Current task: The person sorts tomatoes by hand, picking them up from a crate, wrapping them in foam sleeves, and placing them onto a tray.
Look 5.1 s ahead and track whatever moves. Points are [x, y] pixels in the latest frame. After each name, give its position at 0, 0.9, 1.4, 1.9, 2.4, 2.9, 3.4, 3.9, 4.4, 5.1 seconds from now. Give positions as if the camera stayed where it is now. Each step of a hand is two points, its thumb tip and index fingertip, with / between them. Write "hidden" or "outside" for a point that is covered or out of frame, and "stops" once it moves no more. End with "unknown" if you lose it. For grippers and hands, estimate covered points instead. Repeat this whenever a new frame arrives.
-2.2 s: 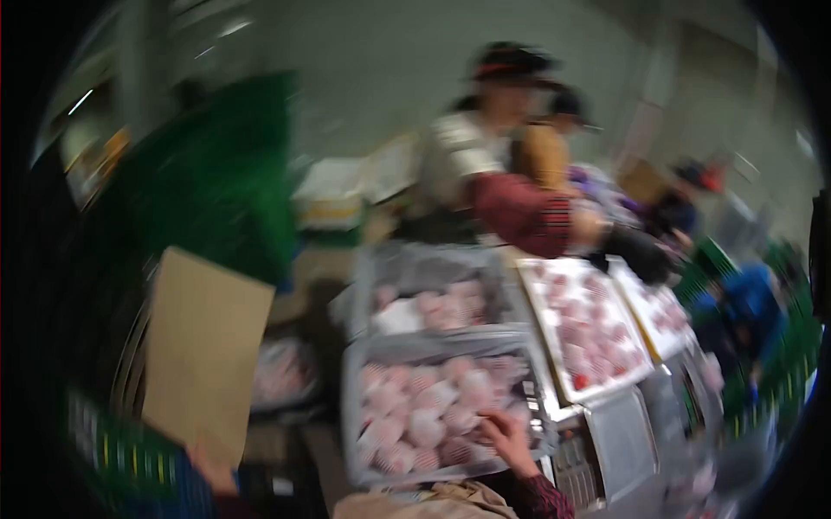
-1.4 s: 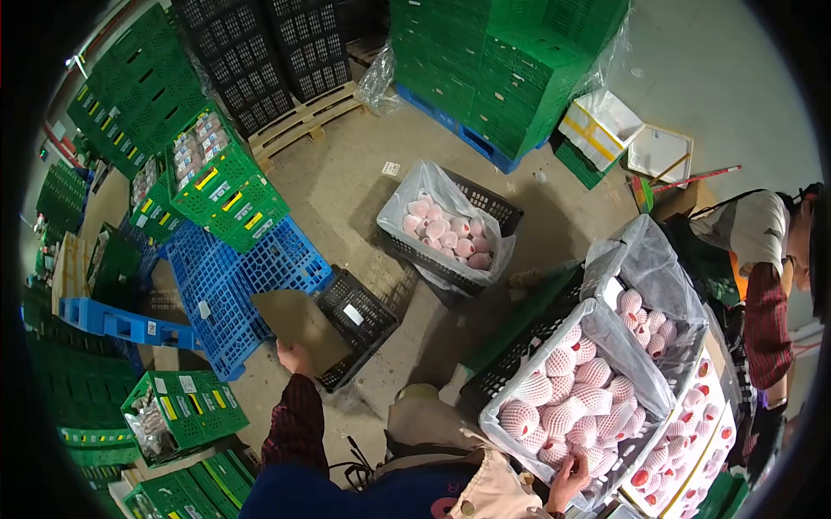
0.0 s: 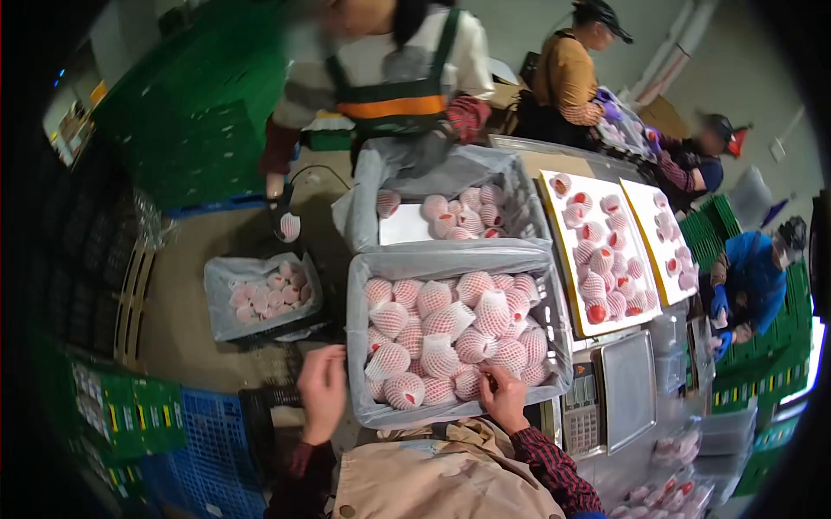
red tomato: hidden [528, 338] [539, 339] [537, 342] [561, 351] [565, 350] [575, 351] [577, 348] [591, 348] [557, 353]
white foam net sleeve: hidden [529, 326] [542, 326] [546, 325] [543, 321] [546, 323] [565, 326] [544, 325] [548, 328] [558, 364]
left hand: [337, 361]/[337, 351] [485, 329]/[484, 318] [495, 340]/[490, 318] [498, 340]/[491, 318] [510, 362]/[509, 336] [520, 372]/[503, 337] [525, 359]/[520, 336] [498, 325]/[508, 326] [507, 353]/[503, 328] [520, 354]/[521, 334]
right hand: [484, 378]/[485, 372] [507, 337]/[515, 324] [526, 329]/[529, 331] [535, 328]/[531, 330] [513, 343]/[511, 345] [541, 352]/[534, 335] [549, 352]/[539, 339] [518, 376]/[545, 323] [574, 338]/[537, 325] [523, 344]/[498, 340]

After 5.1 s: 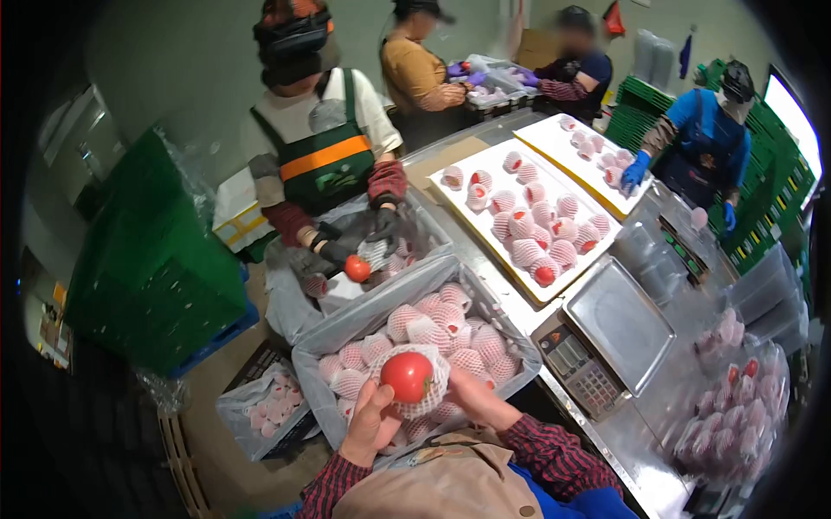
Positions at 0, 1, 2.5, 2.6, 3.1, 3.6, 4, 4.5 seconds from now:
red tomato: [408, 376] [538, 245] [549, 231] stops
white foam net sleeve: [414, 385] [538, 245] [549, 231] stops
red tomato: hidden [388, 342] [459, 320] [468, 319] [487, 312] [496, 317] [488, 321] [480, 322]
white foam net sleeve: hidden [388, 342] [429, 302] [431, 306] [433, 309] [462, 304] [456, 303] [454, 309]
left hand: [388, 387]/[404, 363] [420, 353]/[401, 327] [486, 339]/[442, 317] [489, 338]/[445, 316] [441, 330]/[437, 331] [495, 334]/[475, 299] [477, 330]/[456, 310] [473, 339]/[454, 312]
right hand: [426, 366]/[408, 370] [529, 253]/[548, 227] [484, 317]/[467, 290] [479, 321]/[457, 297] [492, 280]/[465, 319] [496, 290]/[478, 319] [487, 286]/[479, 326] [485, 300]/[474, 323]

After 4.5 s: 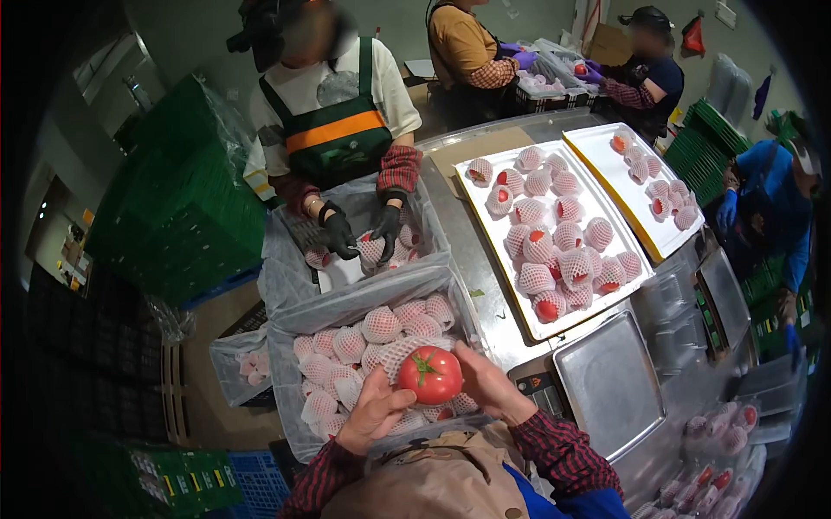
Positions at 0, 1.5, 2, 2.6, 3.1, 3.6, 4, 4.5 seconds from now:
red tomato: [430, 375] [600, 236] [606, 240] stops
white foam net sleeve: [404, 354] [600, 236] [606, 240] stops
orange-red tomato: [380, 326] [380, 320] [400, 339] [403, 366] [403, 357] [411, 354] [406, 356] [413, 363]
white foam net sleeve: [380, 326] [380, 320] [395, 342] [420, 341] [375, 333] [378, 343] [384, 337] [378, 352]
left hand: [412, 394]/[413, 350] [397, 340]/[382, 316] [408, 361]/[389, 322] [391, 377]/[399, 346] [419, 391]/[392, 336] [412, 385]/[383, 336] [422, 381]/[392, 345] [433, 397]/[409, 349]
right hand: [455, 344]/[435, 365] [605, 256]/[615, 237] [431, 337]/[428, 327] [439, 314]/[433, 324] [411, 365]/[405, 339] [421, 378]/[423, 320] [421, 381]/[420, 329] [433, 371]/[419, 336]

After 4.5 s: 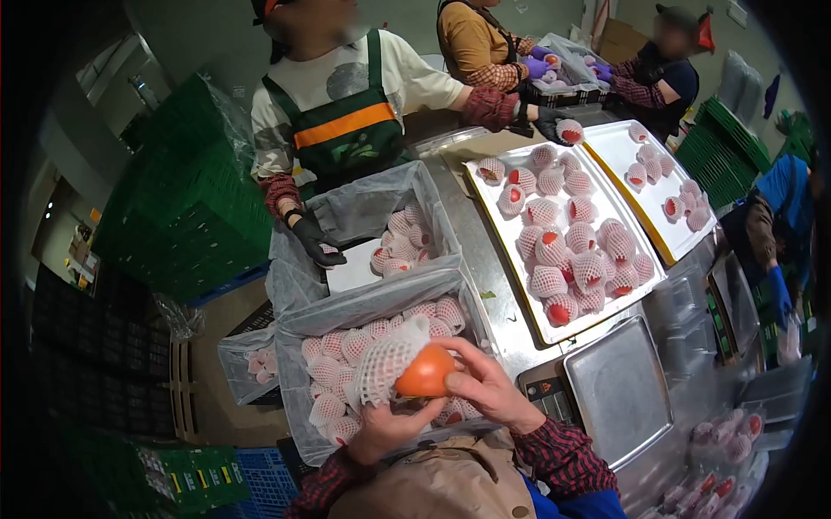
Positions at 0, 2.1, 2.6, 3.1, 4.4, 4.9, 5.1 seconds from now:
orange-red tomato: [423, 371] hidden [564, 227] stops
white foam net sleeve: [387, 359] hidden [564, 227] stops

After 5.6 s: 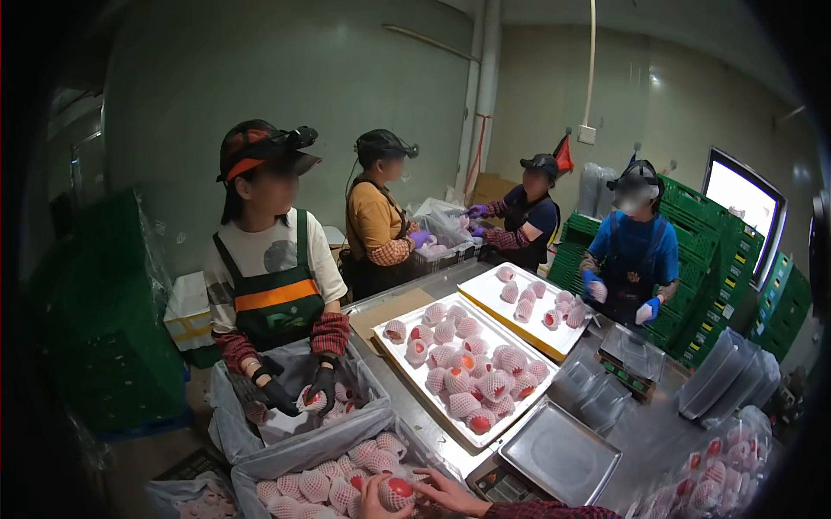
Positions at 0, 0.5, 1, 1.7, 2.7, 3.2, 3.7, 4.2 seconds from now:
red tomato: [397, 492] [391, 480] [380, 485] [417, 482] [404, 476] [330, 509] outside hidden
white foam net sleeve: [395, 496] [386, 467] [394, 472] [372, 488] [378, 473] [330, 506] outside hidden
left hand: [409, 504]/[388, 480] [387, 483]/[368, 462] [350, 487]/[366, 473] [383, 495]/[378, 483] [361, 508]/[360, 485] outside/[290, 508] outside unknown
right hand: [418, 488]/[417, 478] [407, 461]/[404, 460] [405, 453]/[399, 457] [418, 455]/[390, 459] [400, 452]/[387, 465] outside/[341, 516] outside outside

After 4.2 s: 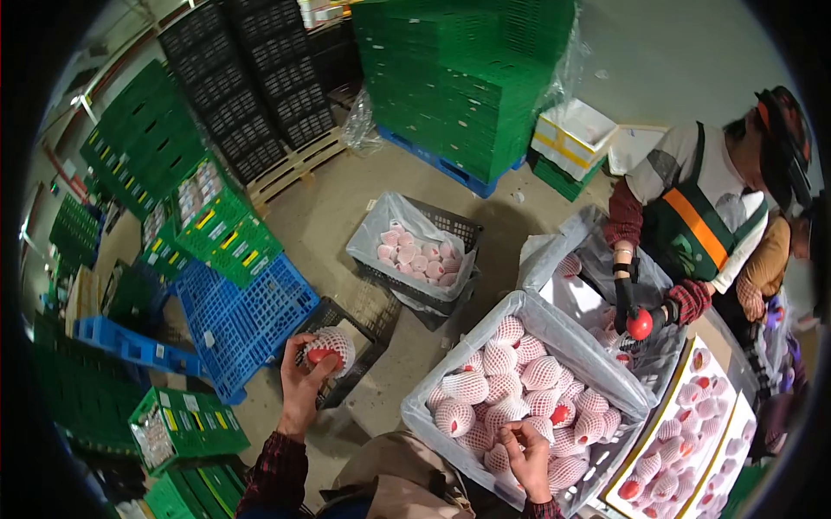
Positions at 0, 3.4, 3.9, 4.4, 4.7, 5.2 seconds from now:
brown cardboard sheet: [340, 344] [340, 344] hidden hidden hidden [424, 216]
black plastic crate: [343, 348] hidden hidden [299, 273] [329, 183] [429, 200]
red tomato: [326, 353] [422, 238] [422, 238] [422, 238] [422, 238] hidden
white foam net sleeve: [331, 350] [422, 238] [422, 238] [422, 238] [422, 238] hidden

